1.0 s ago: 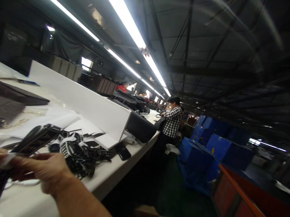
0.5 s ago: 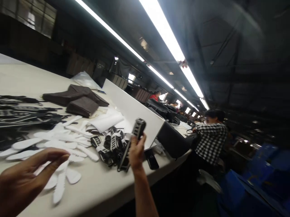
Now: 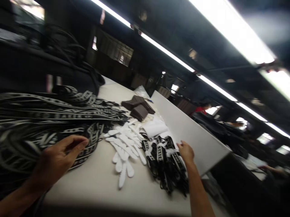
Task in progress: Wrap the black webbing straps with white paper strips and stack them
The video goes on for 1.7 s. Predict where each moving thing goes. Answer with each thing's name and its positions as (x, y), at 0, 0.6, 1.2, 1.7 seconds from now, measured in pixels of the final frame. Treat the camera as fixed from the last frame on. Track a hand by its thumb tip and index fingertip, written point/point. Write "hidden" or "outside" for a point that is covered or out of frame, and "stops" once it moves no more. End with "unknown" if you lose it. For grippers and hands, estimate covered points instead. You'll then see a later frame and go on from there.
black lettered webbing strap: hidden (69, 113) (115, 86) (200, 113)
left hand: (86, 144)/(84, 143) (62, 118)/(63, 109) (115, 82)/(110, 94) (194, 120)/(181, 123)
right hand: (177, 142)/(178, 141) (57, 155)/(55, 145) (128, 127)/(137, 113) (199, 112)/(197, 106)

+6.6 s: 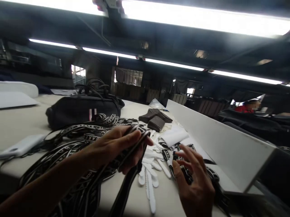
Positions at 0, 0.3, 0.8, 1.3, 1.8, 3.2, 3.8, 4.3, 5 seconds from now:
black lettered webbing strap: (136, 139) (154, 139) (156, 160) (156, 158) (162, 168) (175, 167) (170, 135) (172, 147) (169, 140)
left hand: (145, 135)/(149, 149) (164, 129)/(166, 143) (167, 121)/(177, 121) (163, 116)/(169, 113) (162, 111)/(168, 117) (162, 175)/(170, 179) (169, 134)/(172, 130) (176, 151)/(169, 132) (165, 146)/(169, 149)
right hand: (174, 164)/(182, 145) (153, 158)/(154, 138) (160, 155)/(158, 145) (159, 158)/(146, 165) (168, 170)/(150, 184) (181, 180)/(189, 193) (176, 142)/(173, 131) (176, 140)/(177, 130) (179, 123)/(182, 118)

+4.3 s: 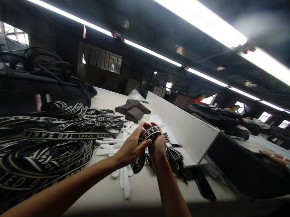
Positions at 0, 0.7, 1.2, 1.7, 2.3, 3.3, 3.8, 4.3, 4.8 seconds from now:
black lettered webbing strap: (148, 137) (144, 131) (136, 126) (130, 139) (128, 137) (115, 121) (108, 121) (109, 127) (117, 133)
white paper strip: hidden hidden hidden hidden hidden hidden (115, 158) (130, 137) (124, 141)
left hand: (151, 141)/(146, 123) (140, 137)/(144, 139) (131, 137)/(133, 121) (129, 143)/(128, 143) (125, 144)/(127, 140) (117, 125)/(117, 125) (110, 123)/(110, 124) (113, 126)/(112, 129) (122, 134)/(120, 135)
right hand: (152, 131)/(154, 121) (155, 114)/(159, 109) (149, 116)/(148, 112) (141, 125)/(141, 122) (134, 126)/(133, 129) (127, 129)/(127, 127) (113, 157)/(116, 153) (129, 131)/(129, 131) (121, 136)/(126, 139)

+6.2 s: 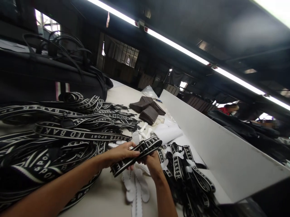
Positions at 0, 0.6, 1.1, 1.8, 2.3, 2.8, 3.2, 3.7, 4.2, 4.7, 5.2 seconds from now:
black lettered webbing strap: (137, 154) (132, 147) (130, 154) (133, 160) (134, 162) (134, 161) (134, 162) (134, 163) (132, 163) (134, 163) (135, 163)
white paper strip: (135, 142) (134, 153) (132, 154) (135, 153) (136, 153) (137, 154) (138, 155) (136, 155) (135, 155) (137, 156) (138, 157)
left hand: (142, 153)/(141, 151) (138, 145)/(136, 149) (133, 147)/(129, 154) (133, 151)/(133, 154) (135, 150)/(134, 155) (136, 151)/(134, 156) (133, 156)/(135, 160) (132, 157)/(133, 163) (135, 156)/(134, 153) (135, 153)/(136, 153) (137, 153)/(137, 156)
right hand: (141, 153)/(142, 160) (136, 152)/(137, 152) (135, 155)/(135, 151) (138, 152)/(138, 154) (138, 153)/(137, 155) (137, 153)/(139, 153) (138, 154)/(137, 153) (138, 155)/(136, 154) (138, 153)/(137, 154) (137, 160)/(136, 158) (139, 154)/(138, 156)

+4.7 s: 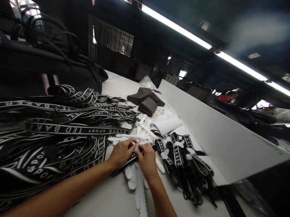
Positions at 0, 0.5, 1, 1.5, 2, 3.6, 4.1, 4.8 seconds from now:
black lettered webbing strap: (134, 155) (135, 154) (134, 156) (134, 156) (135, 157) (134, 157) (147, 157) (169, 158)
white paper strip: (137, 148) (139, 149) (138, 148) (138, 151) (139, 150) (140, 147) (152, 152) (176, 162)
left hand: (135, 145)/(136, 145) (137, 145)/(137, 148) (138, 147)/(137, 149) (136, 147)/(138, 148) (136, 151)/(139, 152) unknown

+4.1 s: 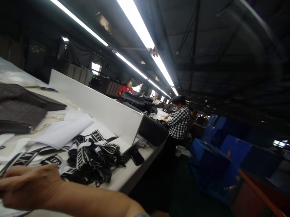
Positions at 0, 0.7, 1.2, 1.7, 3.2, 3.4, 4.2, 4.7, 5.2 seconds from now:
black lettered webbing strap: (8, 206) (60, 173) (64, 172) (99, 148) hidden hidden hidden hidden hidden
white paper strip: (4, 193) (55, 172) (59, 170) hidden hidden hidden hidden hidden hidden
black lettered webbing strap: hidden hidden hidden hidden outside outside (66, 176) (61, 182) (76, 166)

